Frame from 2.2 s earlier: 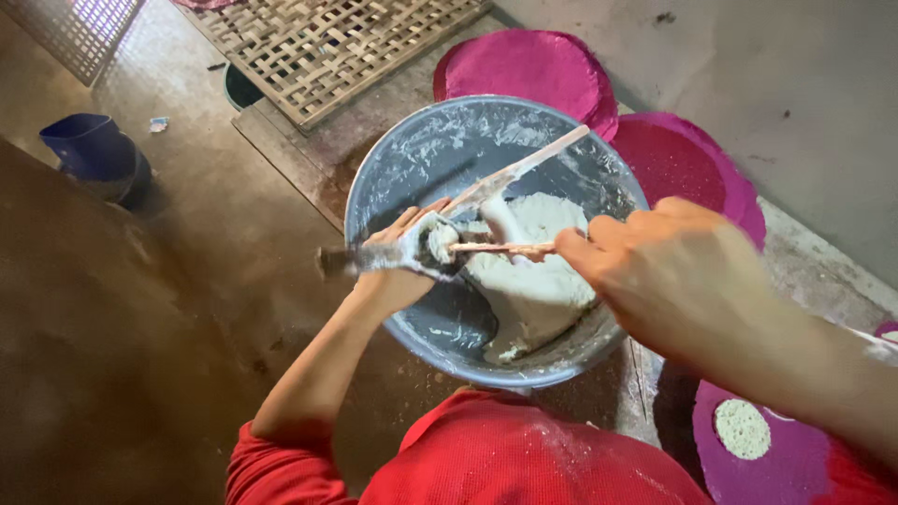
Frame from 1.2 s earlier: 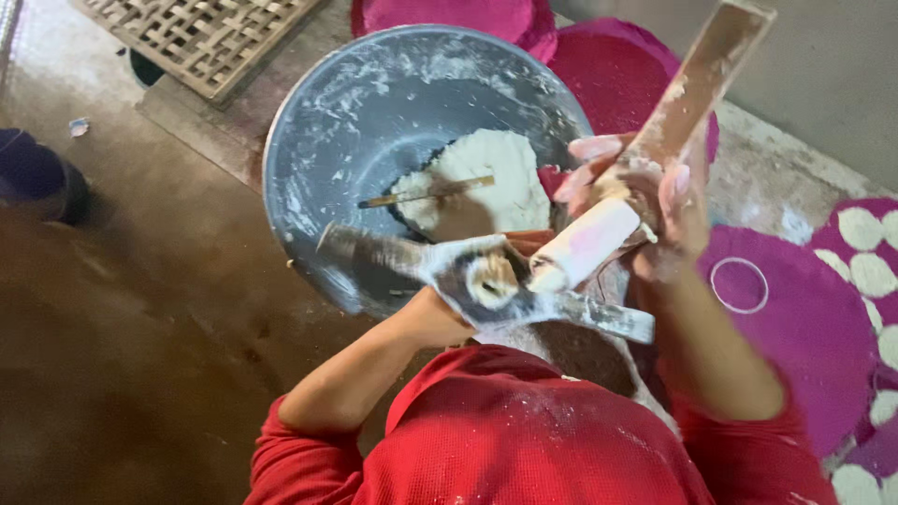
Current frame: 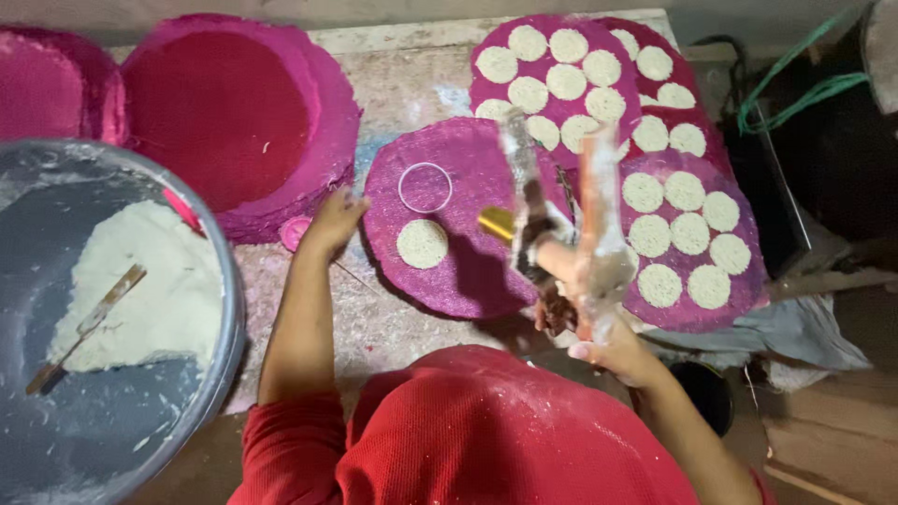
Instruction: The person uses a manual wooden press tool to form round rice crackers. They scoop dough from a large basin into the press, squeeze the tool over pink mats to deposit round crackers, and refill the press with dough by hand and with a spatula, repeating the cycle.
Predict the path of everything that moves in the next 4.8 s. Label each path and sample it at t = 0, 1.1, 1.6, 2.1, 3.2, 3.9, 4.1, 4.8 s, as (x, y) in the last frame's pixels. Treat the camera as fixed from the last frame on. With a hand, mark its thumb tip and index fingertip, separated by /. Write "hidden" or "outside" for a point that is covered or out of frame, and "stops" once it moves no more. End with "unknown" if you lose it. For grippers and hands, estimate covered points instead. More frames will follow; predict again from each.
wooden press half with brass cylinder: (533, 238) (455, 243) (424, 239) (381, 227) (387, 203) (448, 180) (487, 163) (430, 192)
wooden press half with white plunger: (596, 264) (516, 239) (464, 199) (404, 195) (410, 177) (501, 173) (539, 171) (463, 163)
pale plastic ring mold: (425, 188) (399, 235) hidden hidden (391, 227) (395, 227) (397, 229) (384, 180)
round pink mesh mat: (470, 217) (452, 210) stops
left hand: (379, 192)/(363, 182) (381, 244)/(366, 194) (317, 160)/(329, 141) (279, 156)/(299, 156) (300, 127)/(318, 124) (406, 242)/(380, 198) (409, 271)/(397, 195) (322, 114)/(380, 95)
right hand: (568, 348)/(564, 292) (508, 316)/(484, 287) (523, 223)/(527, 249) (441, 207)/(469, 258) (445, 193)/(469, 230) (508, 218)/(499, 230) (547, 202)/(513, 199) (501, 193)/(502, 225)

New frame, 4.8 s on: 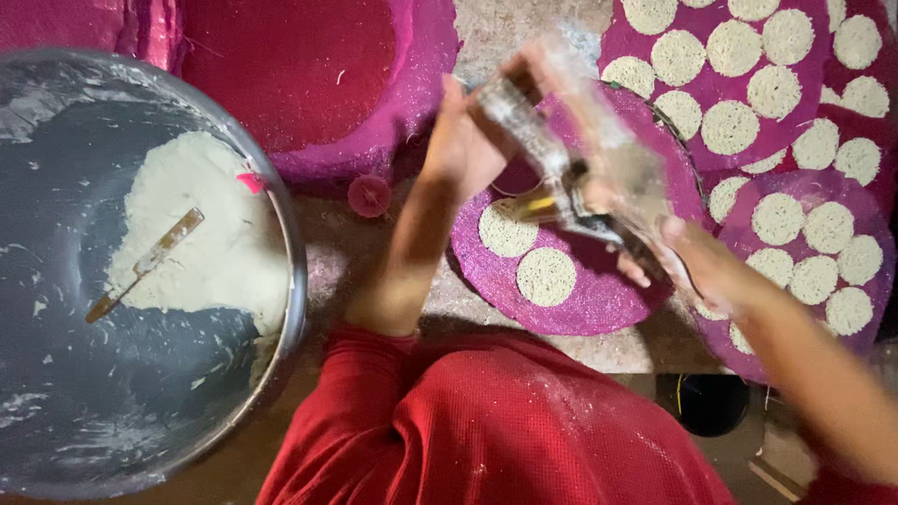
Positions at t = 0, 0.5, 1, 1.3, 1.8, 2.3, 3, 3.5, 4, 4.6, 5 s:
wooden press half with brass cylinder: (568, 199) (507, 167) (513, 143) (507, 164) (520, 150) (510, 144) (654, 150) (776, 268) (524, 447) outside (130, 355)
wooden press half with white plunger: (624, 175) (534, 132) (540, 116) (533, 132) (548, 122) (543, 120) (705, 153) (824, 277) (542, 502) outside (90, 323)
pale plastic ring mold: (516, 171) (516, 171) (516, 171) (516, 171) (516, 171) (516, 171) (510, 166) (570, 118) (571, 95) stops
left hand: (475, 90)/(544, 62) (372, 39)/(412, 66) (402, 17)/(429, 46) (397, 35)/(424, 62) (409, 26)/(439, 53) (433, 55)/(478, 71) (528, 202)/(498, 113) (587, 178)/(601, 46) (518, 480)/(543, 425) outside (158, 367)/(197, 354)
right hand: (654, 217)/(629, 241) (574, 151)/(596, 200) (584, 138)/(599, 158) (574, 151)/(586, 190) (591, 136)/(612, 186) (579, 145)/(577, 158) (710, 220)/(644, 201) (783, 343)/(737, 294) (638, 502)/(656, 417) outside/(343, 450) (41, 272)/outside

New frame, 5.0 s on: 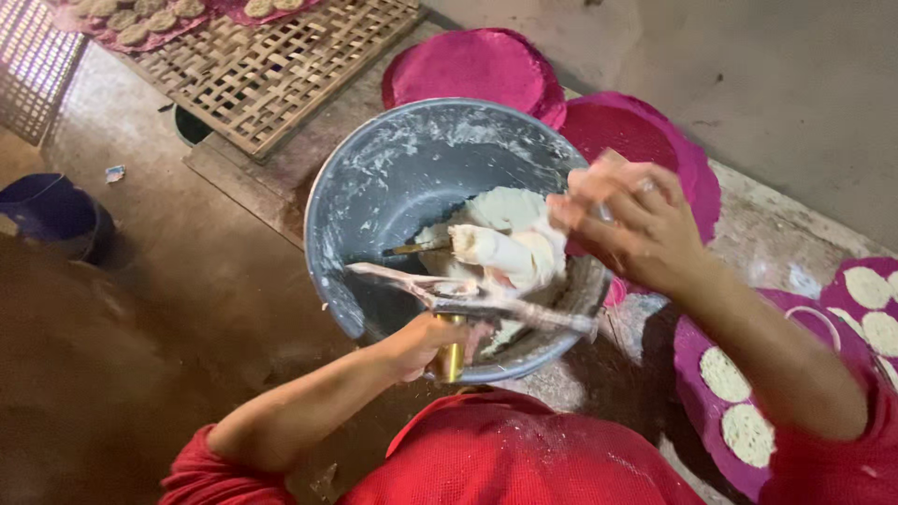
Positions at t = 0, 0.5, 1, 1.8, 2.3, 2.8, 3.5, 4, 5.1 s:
wooden press half with brass cylinder: (456, 309) (421, 270) (415, 253) (365, 281) (376, 299) (380, 305) (372, 276) (427, 271) (409, 252)
wooden press half with white plunger: (456, 274) (461, 200) (417, 175) (375, 202) (388, 216) (393, 222) (384, 199) (463, 205) (458, 192)
thin wooden spatula: (421, 247) hidden hidden (563, 222) (528, 315) (534, 338) (508, 314) (505, 237) (428, 247)
left hand: (478, 328)/(485, 338) (453, 284)/(439, 254) (431, 240)/(405, 201) (400, 269)/(356, 235) (407, 300)/(375, 263) (410, 309)/(383, 275) (405, 282)/(376, 252) (445, 265)/(432, 221) (434, 257)/(422, 211)
right hand: (578, 231)/(565, 212) (511, 265)/(509, 231) (483, 268)/(452, 237) (499, 257)/(491, 238) (554, 318)/(552, 315) (579, 344)/(575, 338) (537, 315)/(519, 305) (541, 240)/(536, 234) (474, 253)/(472, 246)

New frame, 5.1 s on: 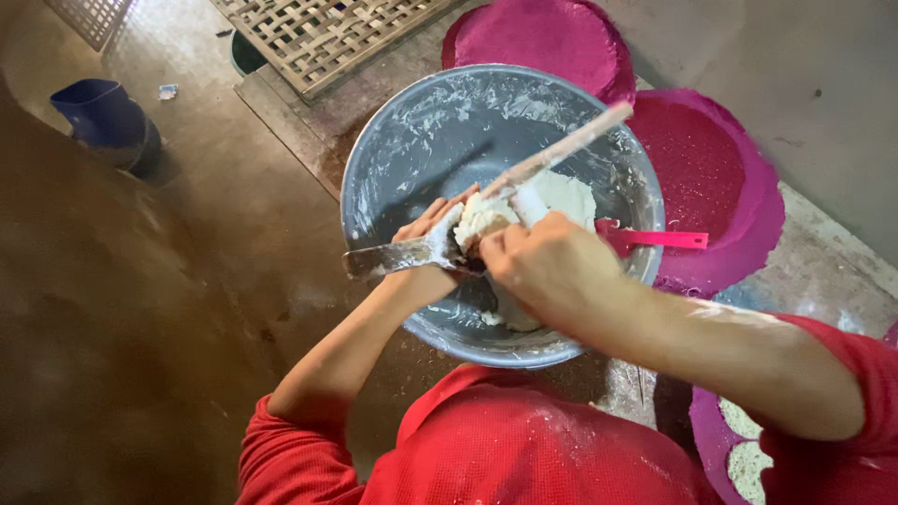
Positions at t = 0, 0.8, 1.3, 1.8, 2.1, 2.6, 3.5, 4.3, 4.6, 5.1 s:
wooden press half with brass cylinder: (449, 241) (409, 229) (417, 233) (413, 206) (430, 202) (522, 271) outside outside outside outside
wooden press half with white plunger: (516, 185) (466, 157) (468, 168) (440, 119) (447, 112) (639, 215) outside outside outside outside
thin wooden spatula: (474, 244) (533, 225) (514, 235) (507, 251) (504, 237) (550, 263) (698, 346) stops
left hand: (475, 252)/(472, 200) (450, 228)/(441, 189) (450, 233)/(450, 206) (430, 198)/(422, 159) (446, 193)/(422, 138) (531, 321)/(551, 304) outside (587, 248)/(582, 215) (814, 400)/(868, 375) (843, 384)/(860, 380)
right hand: (525, 261)/(524, 252) (636, 245)/(623, 237) (570, 258)/(557, 241) (540, 277)/(522, 244) (520, 261)/(509, 228) (710, 281)/(672, 181) outside outside outside outside

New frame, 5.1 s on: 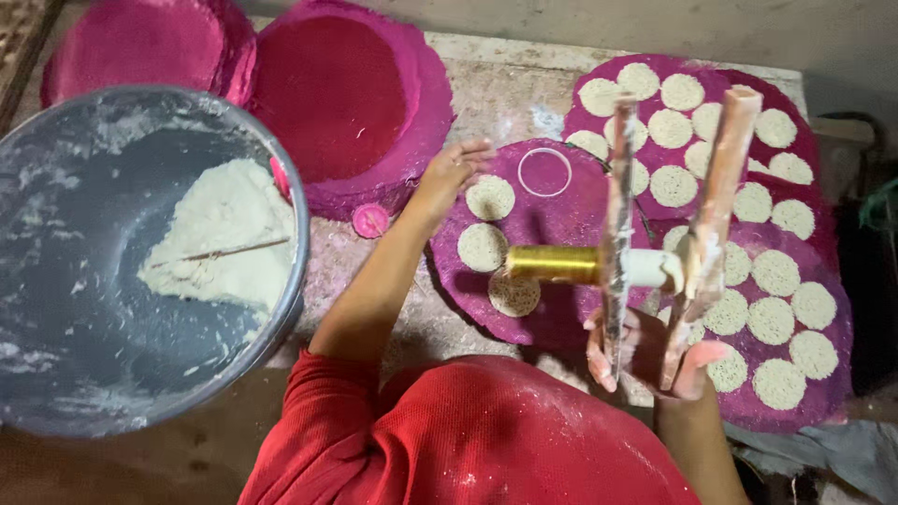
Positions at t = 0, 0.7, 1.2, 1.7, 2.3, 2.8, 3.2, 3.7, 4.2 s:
wooden press half with brass cylinder: (612, 265) (589, 220) (677, 179) (814, 277) (761, 270) (683, 242) (476, 293) (459, 247) (472, 241)
wooden press half with white plunger: (699, 269) (660, 222) (720, 239) (842, 350) (798, 330) (730, 301) (521, 268) (486, 220) (496, 219)
pale plastic ring mold: (544, 171) (544, 171) (544, 171) (544, 171) (544, 171) (465, 250) (454, 249) stops
round pink mesh mat: (540, 241) (540, 241) (540, 241) (537, 247) (539, 244) (524, 232) stops
left hand: (484, 161)/(501, 147) (550, 254)/(559, 245) (247, 209)/(170, 167) (498, 145)/(482, 135) (454, 262)/(454, 251) (469, 295)/(471, 268) (364, 176)/(443, 158) (355, 175)/(376, 172) (376, 174)/(399, 172)
right hand: (717, 345)/(586, 321) (682, 295)/(566, 291) (740, 261)/(650, 240) (714, 360)/(745, 314) (678, 352)/(708, 316) (625, 346)/(659, 303) (575, 310)/(534, 352) (533, 241)/(559, 282) (531, 241)/(569, 278)

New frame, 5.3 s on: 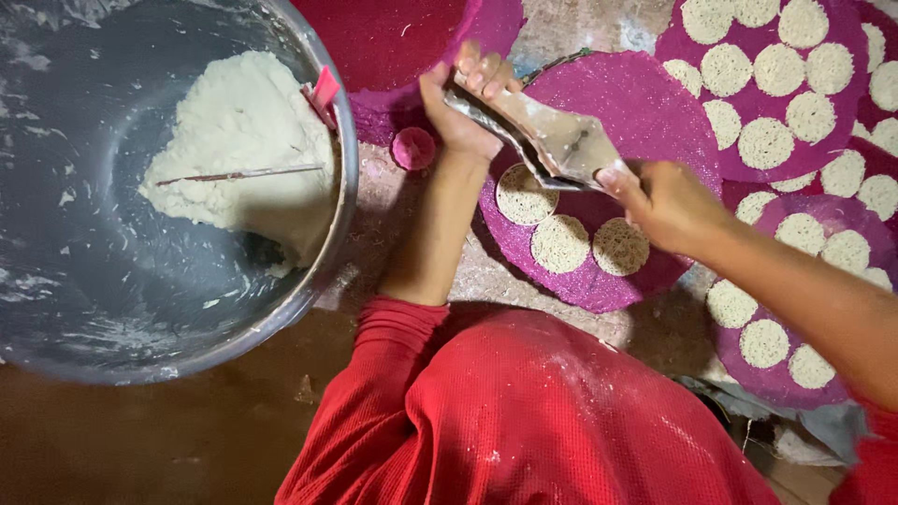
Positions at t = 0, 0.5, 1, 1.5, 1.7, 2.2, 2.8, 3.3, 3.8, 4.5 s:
wooden press half with brass cylinder: (540, 164) (633, 145) (718, 156) (579, 171) (559, 136) (557, 132) (557, 129) (448, 250) (342, 347) (61, 208)
wooden press half with white plunger: (572, 143) (696, 160) (779, 169) (619, 145) (594, 107) (585, 105) (583, 108) (588, 258) (400, 367) (36, 96)
pale plastic ring mold: (526, 194) (526, 197) (547, 130) (538, 126) stops
left hand: (436, 50)/(462, 69) (510, 231)/(518, 149) (539, 174)/(542, 73) (476, 28)/(550, 34) (436, 14)/(481, 41) (446, 32)/(477, 57) (448, 25)/(487, 43) (556, 301)/(568, 188) (332, 372)/(350, 299) (128, 210)/(124, 195)
right hand: (607, 175)/(616, 200) (698, 211)/(659, 219) (785, 246)/(708, 216) (664, 175)/(636, 214) (633, 125)/(640, 177) (624, 117)/(649, 167) (627, 122)/(643, 161) (659, 308)/(673, 218) (448, 337)/(422, 321) (39, 159)/outside

